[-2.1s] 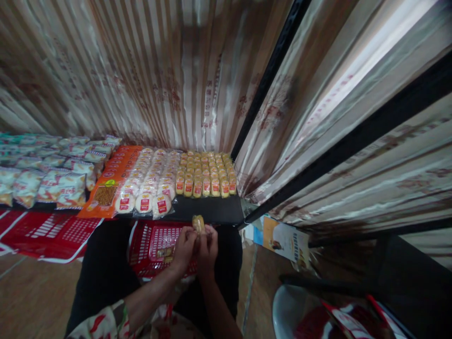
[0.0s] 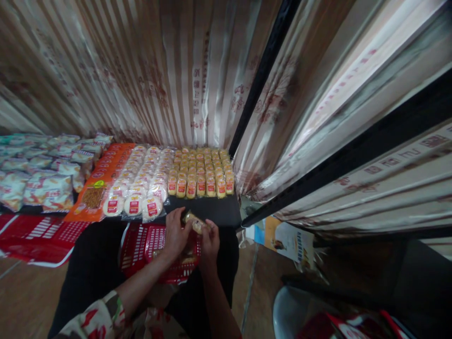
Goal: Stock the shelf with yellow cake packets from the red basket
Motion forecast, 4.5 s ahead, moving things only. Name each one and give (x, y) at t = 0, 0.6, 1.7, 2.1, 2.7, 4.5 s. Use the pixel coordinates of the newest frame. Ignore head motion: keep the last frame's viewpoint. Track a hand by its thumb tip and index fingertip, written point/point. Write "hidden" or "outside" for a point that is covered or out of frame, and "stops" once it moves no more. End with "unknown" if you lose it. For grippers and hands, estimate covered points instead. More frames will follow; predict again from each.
yellow cake packet with red label: (196, 223) (195, 224) (189, 221) (187, 221) (193, 220) (228, 200)
left hand: (188, 220)/(186, 209) (185, 221)/(185, 216) (185, 214)/(183, 210) (183, 215)/(181, 209) (188, 216)/(185, 211) (224, 208)/(226, 199)
right hand: (204, 225)/(206, 221) (198, 230)/(200, 226) (188, 232)/(187, 229) (192, 230)/(194, 223) (195, 231)/(198, 225) (224, 213)/(232, 204)

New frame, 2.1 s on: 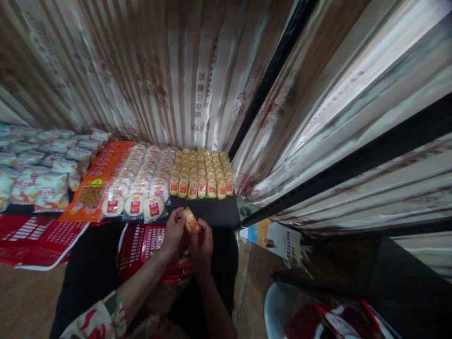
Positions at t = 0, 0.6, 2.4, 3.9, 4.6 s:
yellow cake packet with red label: (191, 221) (196, 221) (229, 201) (204, 192) (203, 193)
left hand: (187, 216)/(184, 209) (192, 217)/(188, 212) (226, 209)/(228, 200) (203, 199)/(203, 191) (200, 200)/(199, 192)
right hand: (195, 230)/(197, 223) (199, 231)/(200, 225) (225, 214)/(233, 205) (204, 204)/(208, 193) (204, 204)/(207, 195)

